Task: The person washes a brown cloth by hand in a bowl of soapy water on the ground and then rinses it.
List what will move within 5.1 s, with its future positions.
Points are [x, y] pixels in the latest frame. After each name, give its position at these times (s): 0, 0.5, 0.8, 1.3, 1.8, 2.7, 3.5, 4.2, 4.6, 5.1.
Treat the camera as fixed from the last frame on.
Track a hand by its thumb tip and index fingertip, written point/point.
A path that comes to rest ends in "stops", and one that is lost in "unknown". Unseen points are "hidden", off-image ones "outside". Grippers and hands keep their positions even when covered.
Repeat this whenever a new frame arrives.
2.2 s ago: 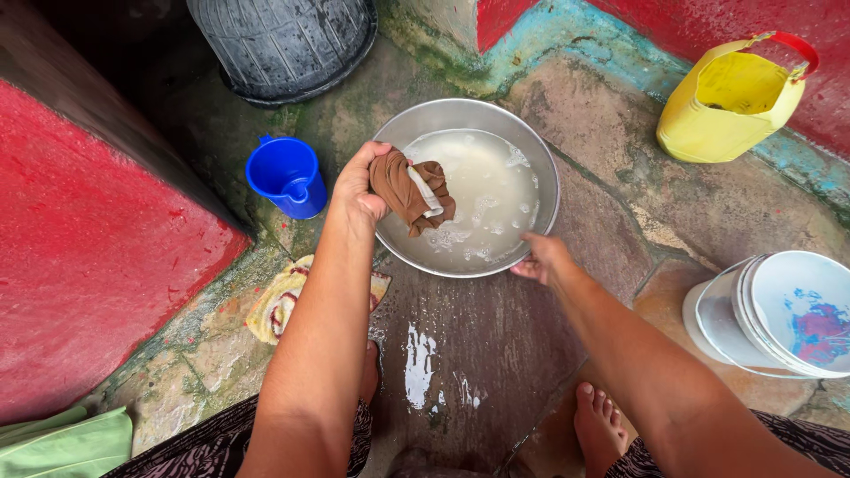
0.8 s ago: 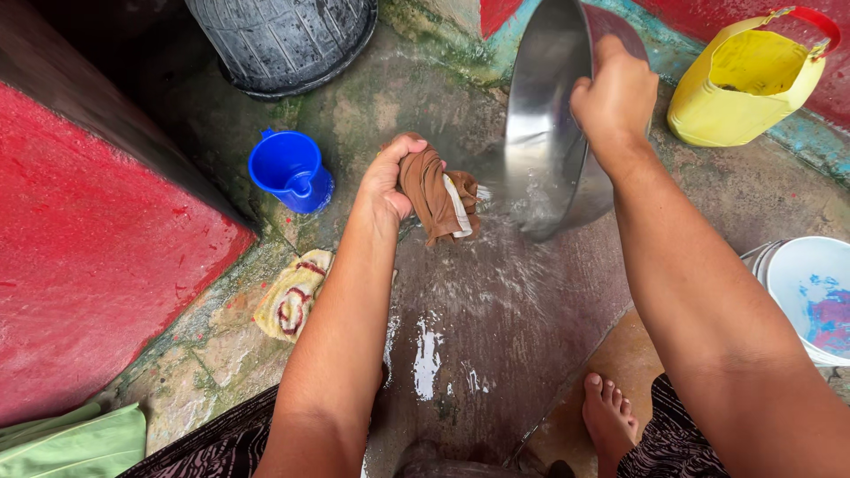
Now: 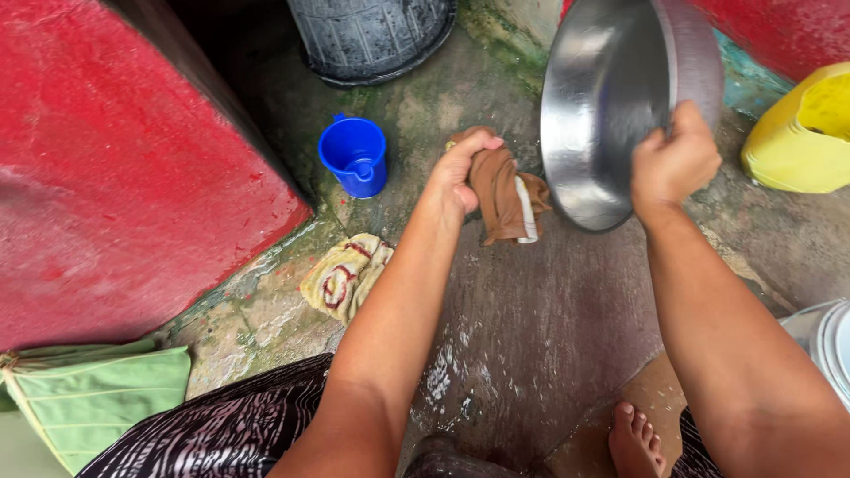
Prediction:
brown cloth: [506, 194] [529, 175] [524, 166] [613, 176] [641, 230] [473, 175] [345, 247] [615, 109] [739, 127] [657, 211]
large steel bowl: [622, 109] [528, 152] [464, 138] stops
white plastic bucket: [823, 348] [823, 348] [823, 348] [823, 348] [816, 334] [463, 120] [302, 254] [278, 257] stops
left hand: [498, 139]/[494, 135] [538, 127]/[507, 116] [509, 98]/[472, 102] [651, 152]/[595, 92] [685, 196]/[637, 139] [495, 137]/[433, 80] [328, 209]/[291, 196] [539, 68]/[538, 73] [820, 63]/[793, 73] [690, 213]/[696, 195]
right hand: [669, 135]/[672, 131] [589, 200]/[598, 193] [551, 202]/[532, 204] [640, 178]/[677, 179] [758, 297]/[781, 298] [573, 136]/[538, 134] [370, 211]/[367, 231] [657, 50]/[687, 30] [693, 291]/[690, 277] [558, 258]/[559, 247]

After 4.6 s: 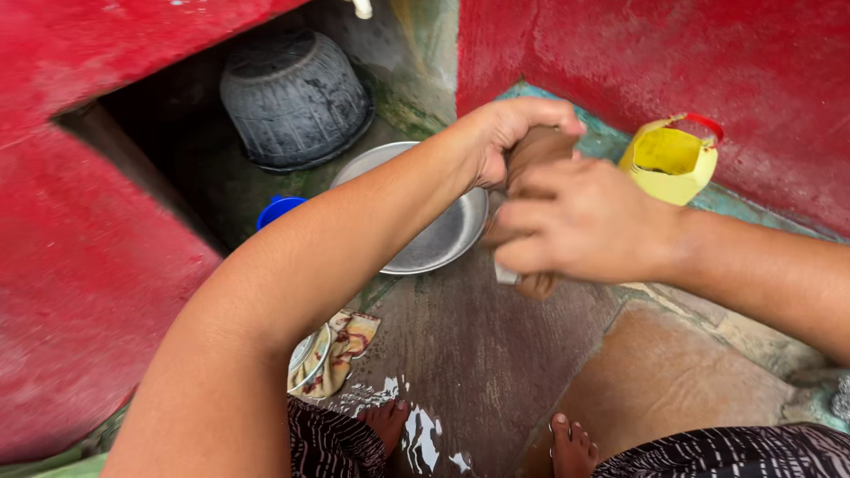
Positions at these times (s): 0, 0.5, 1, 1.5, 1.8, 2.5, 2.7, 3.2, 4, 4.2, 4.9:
brown cloth: [538, 166] [555, 241] [534, 241] [551, 202] [603, 161] outside outside hidden hidden hidden hidden
left hand: [582, 125]/[575, 132] [575, 237]/[577, 224] [567, 220]/[559, 210] [581, 159]/[566, 149] [641, 97]/[632, 80] outside outside unknown
right hand: [525, 270]/[517, 260] [489, 292]/[488, 283] [493, 286]/[494, 282] [495, 258]/[500, 260] [526, 232]/[525, 237] outside unknown

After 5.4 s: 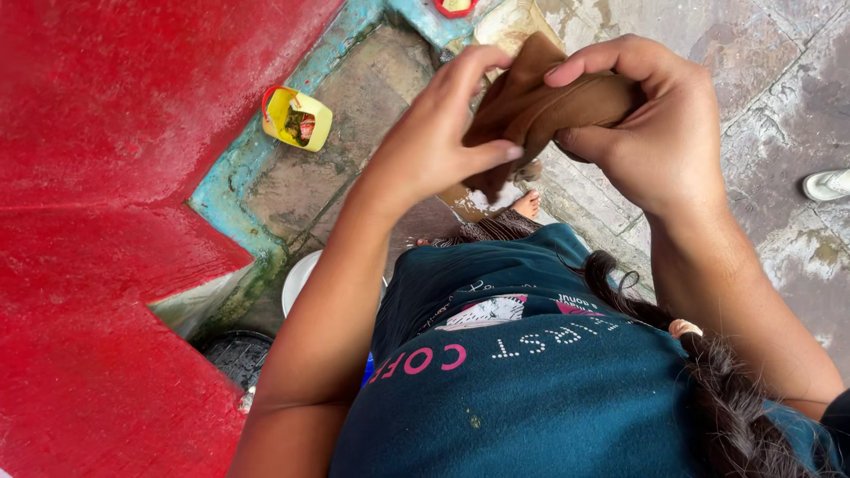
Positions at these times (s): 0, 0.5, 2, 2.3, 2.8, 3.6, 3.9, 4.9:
brown cloth: [538, 109] outside outside outside outside outside outside hidden
left hand: [515, 152]/[499, 59] outside outside outside outside outside outside unknown
right hand: [562, 133]/[559, 81] outside outside outside outside outside outside unknown

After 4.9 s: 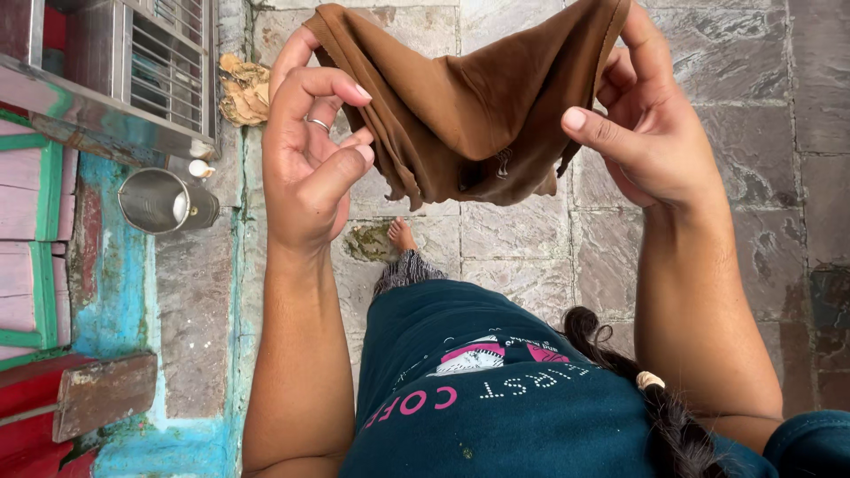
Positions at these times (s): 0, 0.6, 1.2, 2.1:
brown cloth: [471, 113] outside outside outside
left hand: [355, 156]/[351, 115] outside outside outside
right hand: [572, 121]/outside outside outside outside

